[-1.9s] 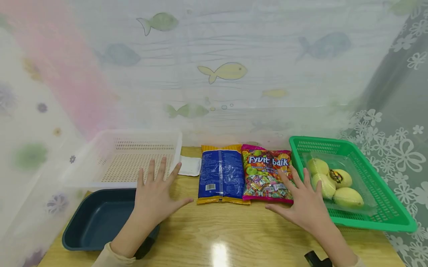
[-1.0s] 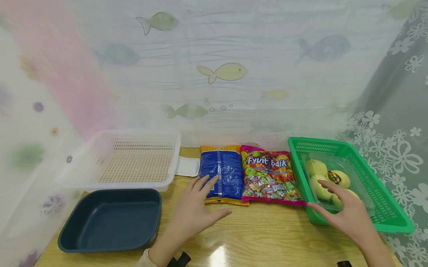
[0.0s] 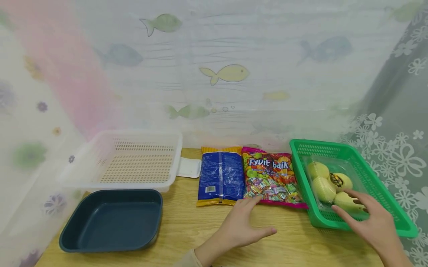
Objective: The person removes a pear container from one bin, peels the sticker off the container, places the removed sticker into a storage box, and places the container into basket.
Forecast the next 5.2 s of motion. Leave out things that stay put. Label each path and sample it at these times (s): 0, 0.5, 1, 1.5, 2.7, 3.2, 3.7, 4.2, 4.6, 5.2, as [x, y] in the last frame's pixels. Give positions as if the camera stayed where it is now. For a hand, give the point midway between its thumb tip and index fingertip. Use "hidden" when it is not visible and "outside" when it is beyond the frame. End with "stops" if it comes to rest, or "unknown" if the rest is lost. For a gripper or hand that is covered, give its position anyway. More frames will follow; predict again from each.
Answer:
left hand: [268, 209] [282, 213] [293, 209] [297, 198] [310, 196] [311, 198] stops
right hand: [334, 198] [344, 196] [354, 193] [366, 193] [362, 192] unknown

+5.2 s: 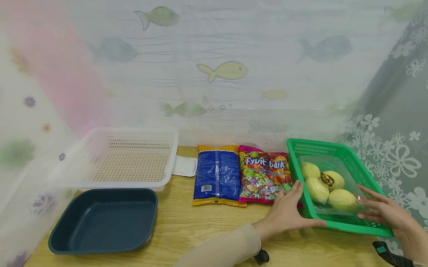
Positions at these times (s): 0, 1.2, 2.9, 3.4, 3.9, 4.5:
clear plastic container of pears: [330, 185] [331, 187] hidden [352, 166] [348, 170] [345, 178]
black and gold sticker: [327, 179] [329, 180] hidden [354, 156] [350, 161] [345, 167]

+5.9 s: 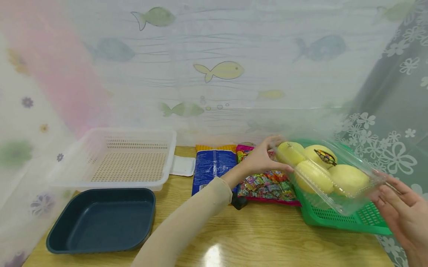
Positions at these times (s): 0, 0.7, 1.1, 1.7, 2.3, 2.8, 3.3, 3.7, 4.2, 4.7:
clear plastic container of pears: [324, 171] [318, 166] [314, 167] [312, 164] [314, 160] [310, 162] [299, 168] [284, 175] [263, 187] [248, 203]
black and gold sticker: [326, 156] [320, 153] [316, 153] [317, 154] [320, 150] [316, 154] [304, 160] [289, 168] [268, 180] [252, 198]
left hand: [286, 156] [278, 146] [275, 149] [275, 152] [277, 149] [276, 154] [265, 162] [249, 172] [229, 186] [213, 208]

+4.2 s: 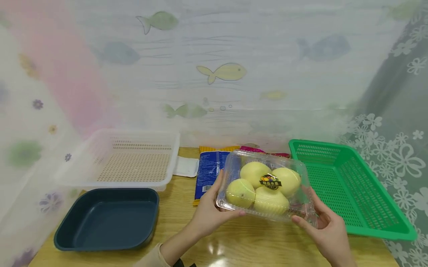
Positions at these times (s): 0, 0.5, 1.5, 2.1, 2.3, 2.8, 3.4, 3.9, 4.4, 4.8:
clear plastic container of pears: [265, 188] [250, 204] [236, 231] stops
black and gold sticker: [270, 182] [254, 199] [239, 227] stops
left hand: [231, 187] [216, 208] [201, 236] [202, 236] [202, 235] [203, 214] [212, 215] [212, 222] stops
right hand: [298, 200] [283, 217] [268, 242] [265, 237] [271, 236] [283, 219] [256, 210] [247, 218] [243, 221] [240, 225]

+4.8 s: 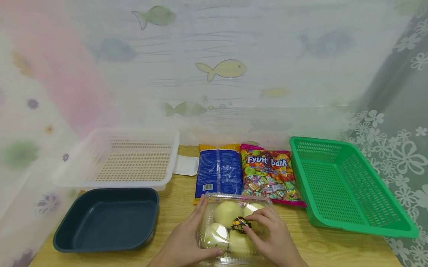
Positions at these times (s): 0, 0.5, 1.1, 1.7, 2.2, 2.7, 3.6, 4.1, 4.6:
black and gold sticker: [241, 225] [240, 226] [240, 226] [240, 227] [244, 222] [244, 219] [239, 208] [234, 202] [229, 195]
left hand: [214, 220] [214, 221] [214, 221] [214, 221] [214, 220] [212, 219] [138, 201] [69, 207] [67, 223]
right hand: [241, 224] [243, 223] [245, 222] [245, 224] [250, 221] [249, 219] [244, 205] [239, 200] [234, 193]

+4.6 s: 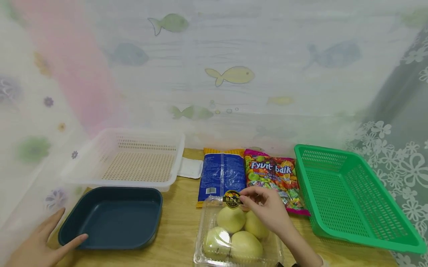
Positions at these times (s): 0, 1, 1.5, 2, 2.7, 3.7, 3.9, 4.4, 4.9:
black and gold sticker: [232, 199] [204, 187] [176, 192] [141, 205] [127, 223] [141, 225] stops
left hand: [72, 219] [86, 221] stops
right hand: [237, 197] [209, 182] [181, 188] [148, 201] [131, 218] [132, 216] [132, 216] [135, 215] [164, 205]

